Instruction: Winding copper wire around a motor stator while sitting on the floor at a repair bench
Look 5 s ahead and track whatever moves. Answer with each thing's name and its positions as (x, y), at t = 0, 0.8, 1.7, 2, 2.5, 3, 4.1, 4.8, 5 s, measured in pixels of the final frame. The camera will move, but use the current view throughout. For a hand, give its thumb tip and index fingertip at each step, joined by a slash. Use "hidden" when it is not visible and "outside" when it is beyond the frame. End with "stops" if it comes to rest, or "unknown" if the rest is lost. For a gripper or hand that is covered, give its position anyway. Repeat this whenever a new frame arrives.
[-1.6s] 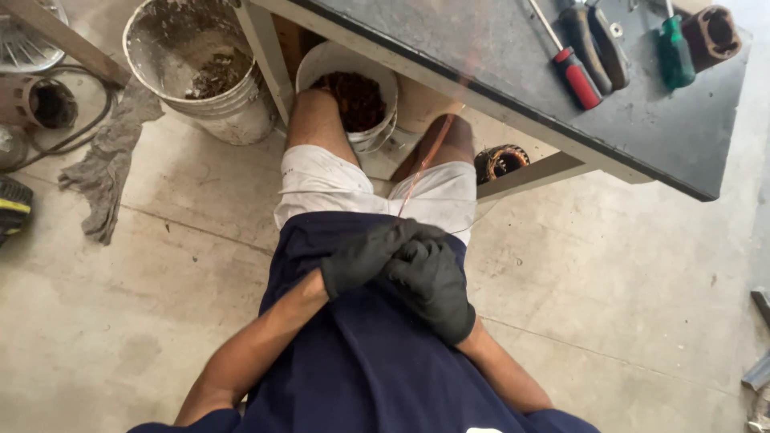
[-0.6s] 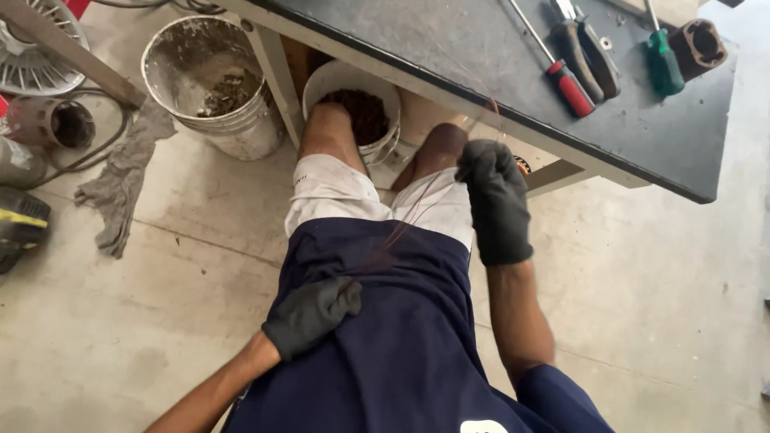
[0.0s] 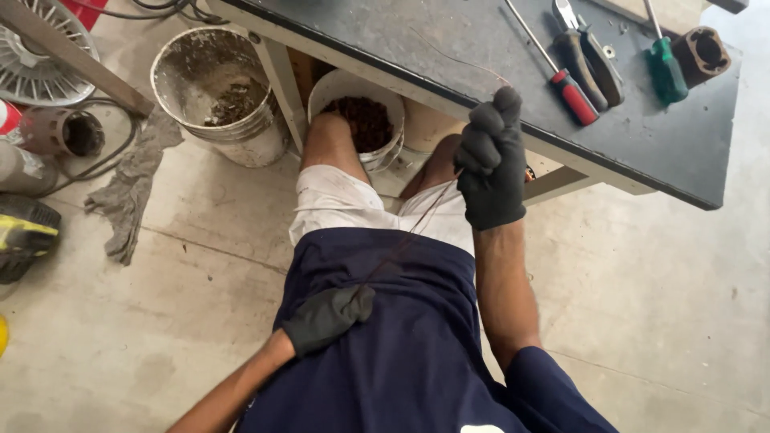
copper wire: (423, 219) (442, 174) (456, 173) (433, 187) (455, 166) (450, 190) (488, 140) (556, 100) (548, 83)
left hand: (361, 298)/(364, 311) (343, 260)/(358, 250) (318, 242)/(339, 230) (361, 200)/(381, 180) (405, 229)/(398, 256) (376, 286)/(380, 269) (487, 208)/(483, 226) (511, 102)/(522, 81) (530, 63)/(545, 34)
right hand: (511, 107)/(509, 95) (561, 65)/(563, 47) (568, 69)/(571, 51) (531, 64)/(531, 57) (567, 47)/(565, 47) (565, 51)/(563, 45) (603, 63)/(579, 73) (552, 123)/(527, 132) (550, 113)/(514, 131)

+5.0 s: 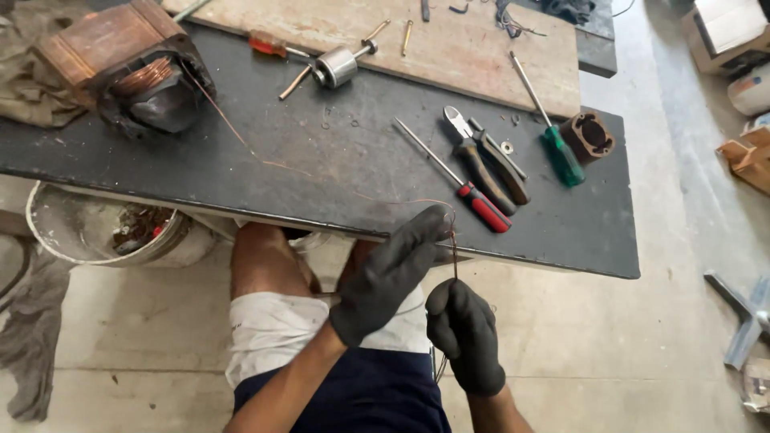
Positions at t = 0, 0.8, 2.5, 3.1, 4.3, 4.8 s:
copper wire: (455, 265) (437, 278) hidden (336, 271) (361, 404) (414, 427)
left hand: (431, 256)/(439, 221) (402, 262)/(390, 255) (293, 228)/(273, 191) (203, 132)/(182, 104) (335, 341)/(306, 307) (395, 382)/(407, 360)
right hand: (464, 291)/(433, 307) (445, 293)/(422, 316) unknown

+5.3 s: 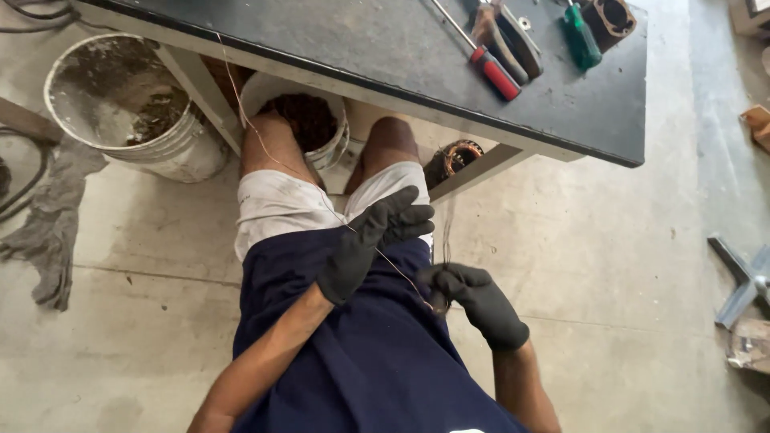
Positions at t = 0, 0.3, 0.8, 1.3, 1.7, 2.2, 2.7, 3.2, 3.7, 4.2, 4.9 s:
copper wire: (415, 289) (420, 284) (413, 234) (385, 225) (378, 223) (382, 210) (417, 192) (390, 193) (377, 190) (394, 212) (399, 199)
left hand: (379, 207)/(412, 192) (419, 253)/(427, 218) (402, 234)/(440, 215) (368, 135)/(381, 155) (351, 115)/(358, 145) (355, 96)/(335, 143) (375, 158)/(392, 141) (376, 95)/(378, 112) (314, 46)/(352, 96) (327, 88)/(350, 106) (291, 51)/(344, 90)
right hand: (440, 275)/(426, 278) (457, 249)/(440, 259) (425, 296)/(408, 313) (418, 300)/(404, 277) (453, 269)/(441, 246) (402, 235)/(406, 273) (440, 225)/(441, 266) (423, 251)/(417, 274) (431, 305)/(434, 314) (458, 299)/(462, 321) (472, 299)/(469, 303)

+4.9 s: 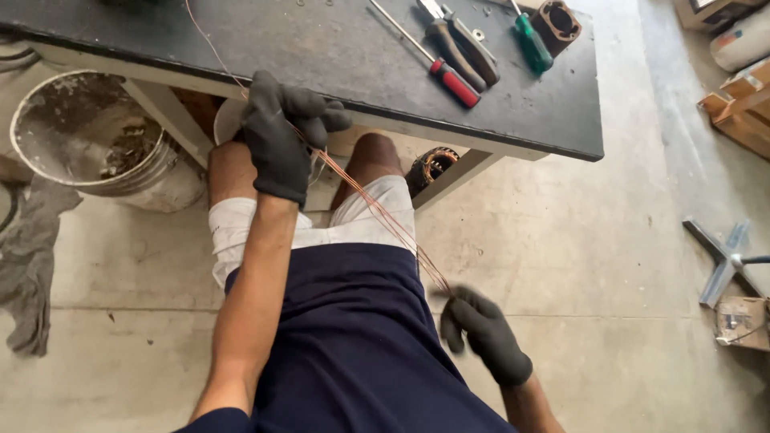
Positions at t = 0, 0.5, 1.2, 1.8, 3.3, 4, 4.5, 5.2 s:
left hand: (256, 76)/(312, 110) (250, 76)/(300, 104) (238, 79)/(297, 108) (227, 76)/(295, 103) (270, 116)/(286, 113) (290, 118)/(311, 134) (296, 126)/(328, 118) (285, 118)/(304, 113)
right hand: (456, 302)/(453, 306) (461, 296)/(461, 332) (453, 290)/(442, 298) (438, 300)/(455, 257) (444, 314)/(440, 306) (441, 312)/(439, 290) (442, 303)/(430, 289) (449, 306)/(438, 318)

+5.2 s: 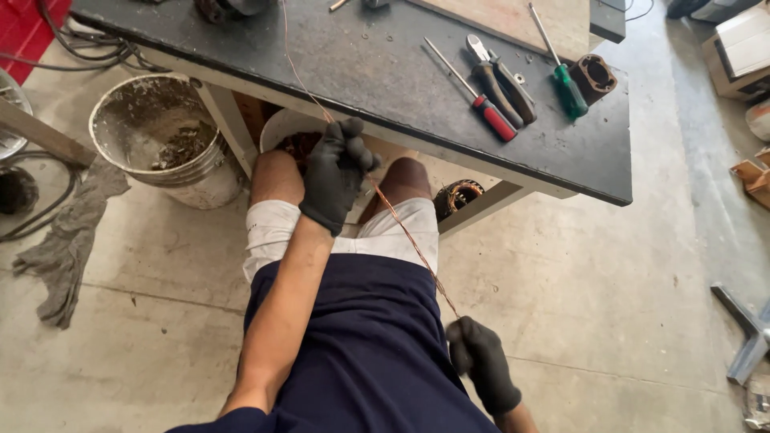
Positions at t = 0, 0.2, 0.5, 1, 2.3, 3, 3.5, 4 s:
copper wire: (401, 224) (406, 230) (394, 218) (412, 224) (391, 205) (398, 207) (398, 208) (414, 226)
left hand: (338, 128)/(355, 126) (336, 122)/(355, 121) (325, 113)/(348, 110) (345, 119)/(356, 112) (324, 114)/(344, 107) (333, 111)/(358, 103) (336, 113)/(361, 103) (347, 117)/(370, 106)
right hand: (466, 323)/(453, 334) (468, 321)/(470, 333) (455, 312)/(465, 286) (458, 323)/(466, 333) (444, 290)/(465, 260) (473, 317)/(464, 293) (472, 314)/(457, 323) (481, 334)/(492, 354)

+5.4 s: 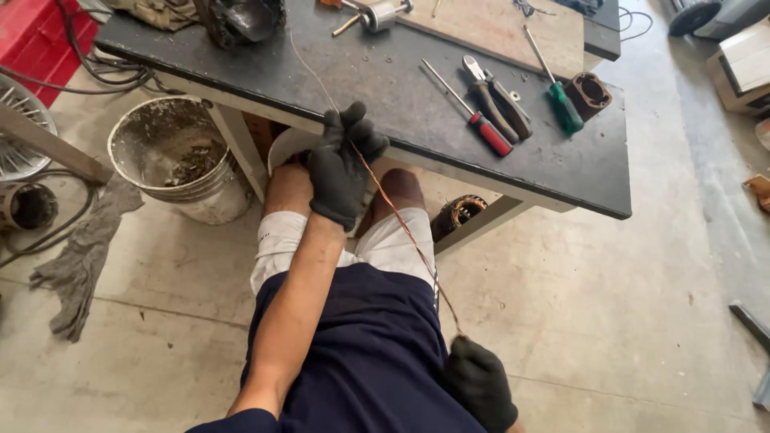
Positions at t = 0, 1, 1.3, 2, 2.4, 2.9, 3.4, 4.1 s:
copper wire: (404, 226) (419, 224) (409, 218) (404, 228) (397, 230) (379, 161) (374, 116) (374, 126)
left hand: (332, 118)/(359, 112) (347, 121)/(370, 114) (334, 128)/(354, 114) (335, 126)/(369, 122) (336, 130)/(370, 136) (349, 124)/(376, 120) (216, 273)/(227, 268) (177, 294)/(194, 308)
right hand: (466, 335)/(448, 349) (479, 333)/(481, 342) (473, 329)/(493, 300) (472, 336)/(455, 343) (470, 346)/(458, 337) (384, 183)/(393, 127) (383, 139)/(371, 143) (378, 137)/(365, 141)

